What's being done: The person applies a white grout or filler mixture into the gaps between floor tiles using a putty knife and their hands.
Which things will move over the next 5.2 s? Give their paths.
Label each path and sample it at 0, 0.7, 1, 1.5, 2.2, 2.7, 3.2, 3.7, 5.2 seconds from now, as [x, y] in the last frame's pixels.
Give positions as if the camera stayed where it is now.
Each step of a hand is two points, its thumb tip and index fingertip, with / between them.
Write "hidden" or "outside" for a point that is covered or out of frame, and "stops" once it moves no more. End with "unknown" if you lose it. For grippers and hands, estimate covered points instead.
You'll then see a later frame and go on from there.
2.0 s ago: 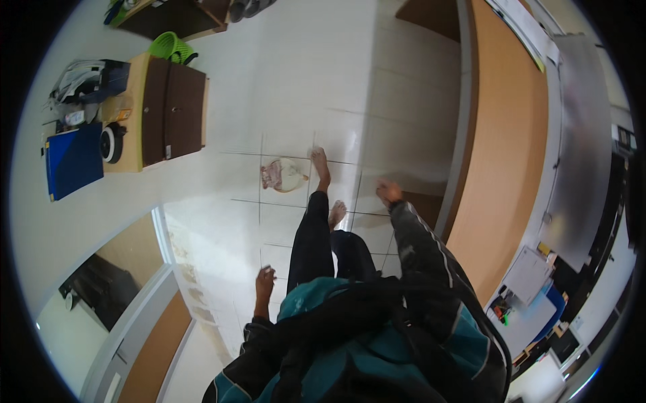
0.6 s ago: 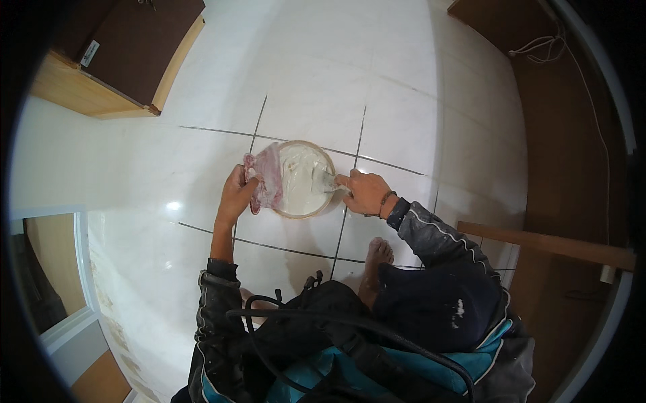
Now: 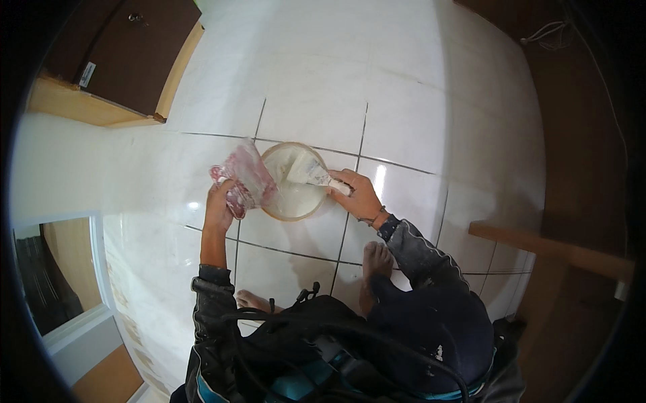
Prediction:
red plastic grout spreader: [243, 179] [247, 189] [259, 192] [258, 195] [232, 199] [259, 188] [279, 157] [403, 110] [378, 112]
putty knife with wooden handle: [322, 177] [317, 176] [299, 175] [318, 178] [293, 172] [315, 170] [229, 188] stops
round tan bowl of white grout: [292, 181] [292, 181] [292, 181] [292, 181] [292, 181] [292, 181] [292, 181] [289, 181] [201, 202]
left hand: [236, 177]/[240, 172] [234, 182]/[239, 180] [241, 184]/[245, 180] [240, 196]/[244, 196] [222, 196]/[228, 192] [240, 182]/[249, 174] [271, 175]/[274, 161] [277, 204]/[270, 195] [159, 299]/[157, 292]
right hand: [335, 191]/[330, 173] [340, 190]/[328, 175] [321, 186]/[314, 168] [324, 188]/[318, 172] [304, 184]/[299, 170] [325, 184]/[309, 176] [296, 209]/[292, 186] [401, 112]/[403, 108] [396, 121]/[380, 112]

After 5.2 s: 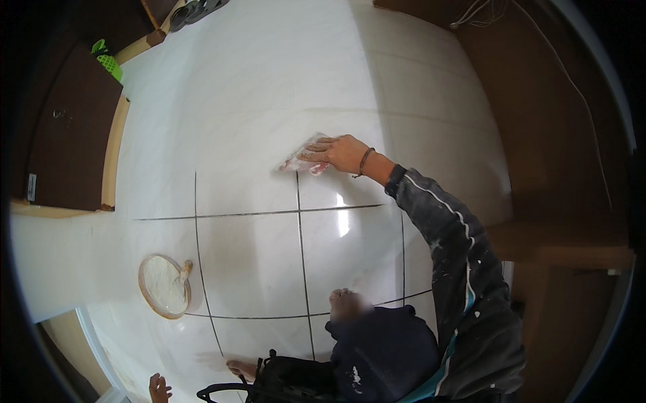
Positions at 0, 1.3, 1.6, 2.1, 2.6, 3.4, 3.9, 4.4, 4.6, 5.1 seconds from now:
red plastic grout spreader: [306, 155] [304, 193] [291, 144] [319, 227] [317, 173] [312, 244] [296, 217] [290, 266] [367, 209] [393, 189]
left hand: [161, 380]/[157, 373] [190, 388]/[184, 378] [210, 399]/[208, 394] outside outside [189, 391]/[185, 382] [205, 355]/[184, 336] [231, 333]/[186, 321] stops
right hand: [325, 162]/[305, 158] [320, 207]/[298, 203] [320, 147]/[298, 141] [334, 237]/[318, 235] [342, 170]/[318, 174] [328, 256]/[306, 249] [321, 229]/[303, 207] [305, 271]/[292, 263] [367, 226]/[360, 209] [394, 212]/[395, 198]

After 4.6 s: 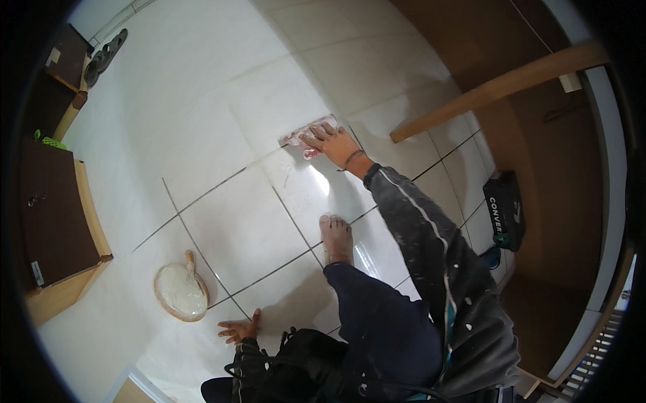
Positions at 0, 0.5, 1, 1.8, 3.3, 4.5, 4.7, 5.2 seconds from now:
red plastic grout spreader: [310, 135] [326, 110] [289, 153] [271, 198] [278, 166] [198, 216] [214, 224] [214, 182]
right hand: [317, 150]/[303, 137] [336, 128]/[332, 117] [297, 167]/[283, 153] [280, 209]/[264, 199] [302, 179]/[280, 155] [206, 226]/[200, 212] [220, 243]/[203, 231] [223, 204]/[218, 177]

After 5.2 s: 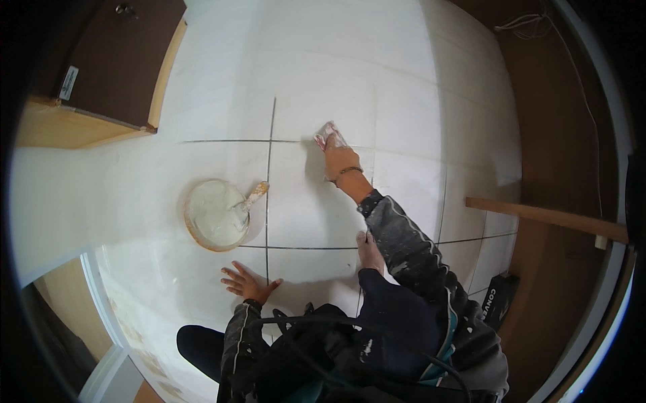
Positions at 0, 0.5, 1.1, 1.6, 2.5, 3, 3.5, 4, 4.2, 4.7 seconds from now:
red plastic grout spreader: [329, 138] [289, 148] [261, 139] [354, 119] [278, 78] [283, 184] [288, 150] [299, 216] [285, 138] [308, 94]
round tan bowl of white grout: [217, 215] [217, 215] [221, 211] [220, 247] [231, 279] [224, 283] stops
left hand: [278, 281]/[230, 263] [286, 282]/[238, 259] [222, 243]/[208, 242] [215, 274]/[208, 267] [236, 312]/[233, 306] [219, 308]/[212, 303] [229, 341]/[226, 337] [250, 321]/[232, 331] stops
right hand: [324, 161]/[334, 137] [289, 162]/[277, 144] [276, 124]/[265, 131] [376, 121]/[355, 127] [302, 83]/[285, 75] [298, 186]/[282, 185] [313, 148]/[290, 157] [322, 207]/[298, 212] [311, 139]/[286, 143] [335, 87]/[309, 88]

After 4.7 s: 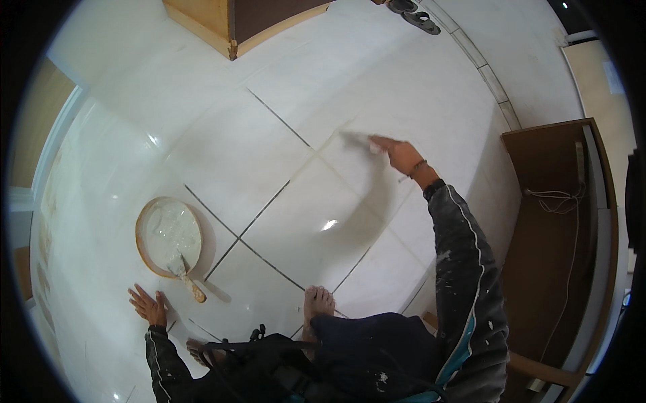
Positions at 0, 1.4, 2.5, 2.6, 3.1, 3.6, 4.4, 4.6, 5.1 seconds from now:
red plastic grout spreader: [365, 141] [283, 125] [272, 113] [296, 145] [300, 117] [286, 116] [279, 100] [257, 106] [308, 127]
right hand: [389, 152]/[371, 138] [277, 142]/[281, 123] [297, 110]/[277, 112] [316, 140]/[296, 144] [309, 119]/[309, 115] [298, 135]/[298, 124] [300, 106]/[279, 98] [289, 106]/[269, 105] [327, 131]/[308, 129]

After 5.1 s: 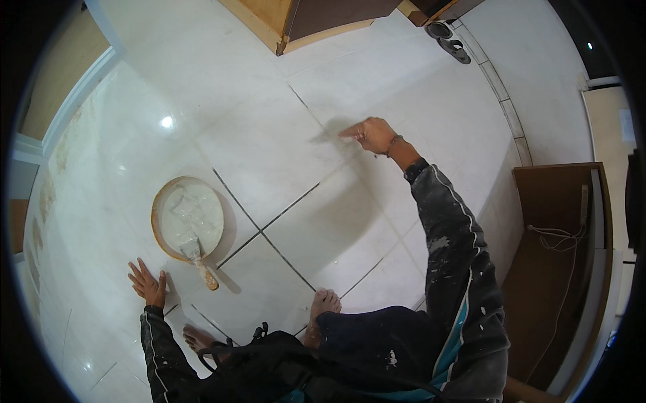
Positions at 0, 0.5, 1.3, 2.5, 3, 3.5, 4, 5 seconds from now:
red plastic grout spreader: [341, 136] [297, 136] [366, 146] [290, 113] [317, 125] [283, 89] [264, 102] [333, 102]
right hand: [359, 142]/[341, 137] [315, 146]/[307, 134] [384, 139]/[366, 143] [311, 120]/[294, 111] [340, 121]/[319, 122] [284, 103]/[280, 88] [284, 110]/[272, 99] [342, 112]/[326, 107]

